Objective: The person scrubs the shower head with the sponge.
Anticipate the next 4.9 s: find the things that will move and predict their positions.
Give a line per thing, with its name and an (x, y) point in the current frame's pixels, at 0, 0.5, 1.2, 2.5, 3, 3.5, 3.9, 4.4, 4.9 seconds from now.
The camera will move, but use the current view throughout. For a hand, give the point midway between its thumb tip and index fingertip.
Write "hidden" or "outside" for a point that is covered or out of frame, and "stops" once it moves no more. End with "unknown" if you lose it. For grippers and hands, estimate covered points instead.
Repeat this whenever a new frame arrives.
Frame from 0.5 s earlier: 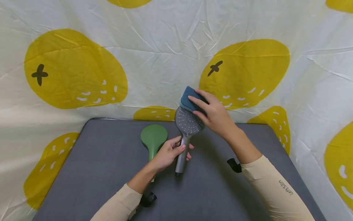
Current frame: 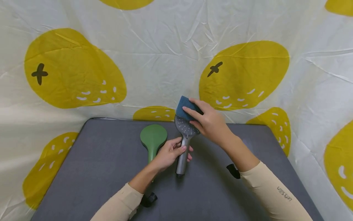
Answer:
silver shower head: (187, 131) (186, 130) (184, 127) (182, 126) (180, 118) (178, 125) (181, 127) (181, 122) (181, 117)
blue sponge: (187, 109) (182, 125) (183, 117) (192, 116) (186, 131) (189, 117) (198, 99) (194, 112) (188, 128)
left hand: (193, 145) (193, 144) (188, 138) (187, 141) (187, 138) (187, 142) (188, 144) (189, 138) (189, 135)
right hand: (190, 116) (186, 134) (187, 123) (197, 125) (190, 139) (193, 123) (200, 105) (197, 118) (192, 135)

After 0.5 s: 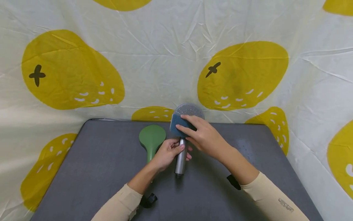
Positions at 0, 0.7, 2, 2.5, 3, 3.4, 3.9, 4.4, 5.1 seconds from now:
silver shower head: (185, 130) (183, 128) (180, 126) (179, 119) (176, 125) (180, 127) (179, 123) (180, 118) (182, 124)
blue sponge: (181, 126) (181, 117) (191, 117) (185, 132) (188, 118) (196, 100) (192, 112) (187, 129) (199, 105)
left hand: (191, 144) (187, 139) (185, 141) (185, 139) (185, 143) (187, 145) (188, 139) (188, 136) (185, 140)
right hand: (185, 134) (185, 124) (195, 125) (189, 139) (192, 123) (198, 106) (196, 119) (190, 135) (204, 107)

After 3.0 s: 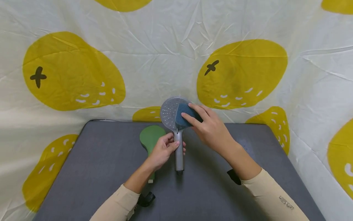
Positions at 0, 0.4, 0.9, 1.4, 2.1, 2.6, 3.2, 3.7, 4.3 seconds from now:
silver shower head: (176, 123) (180, 125) (179, 121) (179, 116) (181, 122) (184, 128) (186, 130) (197, 120) (181, 125)
blue sponge: (187, 115) (195, 97) (191, 110) (186, 126) (198, 102) (197, 106) (188, 113) (178, 122) (184, 108)
left hand: (185, 140) (187, 142) (188, 136) (188, 134) (185, 138) (179, 139) (180, 135) (179, 139) (178, 128)
right hand: (191, 121) (197, 103) (195, 116) (189, 132) (202, 104) (201, 105) (190, 119) (180, 129) (187, 115)

